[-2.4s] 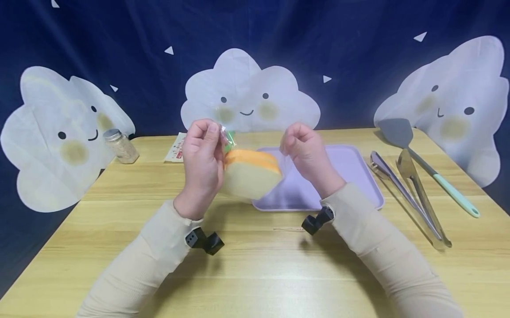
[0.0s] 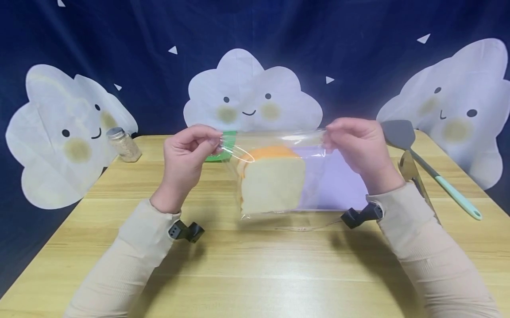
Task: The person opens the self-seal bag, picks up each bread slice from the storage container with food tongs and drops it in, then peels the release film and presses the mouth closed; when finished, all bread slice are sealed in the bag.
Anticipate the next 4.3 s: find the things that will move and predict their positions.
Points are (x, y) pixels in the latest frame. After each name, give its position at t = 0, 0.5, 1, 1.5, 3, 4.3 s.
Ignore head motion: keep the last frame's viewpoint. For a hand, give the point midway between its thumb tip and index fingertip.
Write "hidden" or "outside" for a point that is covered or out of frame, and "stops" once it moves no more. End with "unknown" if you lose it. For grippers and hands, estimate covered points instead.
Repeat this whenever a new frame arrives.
clear self-seal bag with bread slices: (275, 177) (276, 181) (276, 180) (276, 175) (244, 178) (218, 174)
left hand: (217, 138) (216, 144) (222, 150) (238, 145) (225, 134) (186, 137)
right hand: (330, 130) (337, 131) (326, 134) (325, 133) (295, 175) (246, 149)

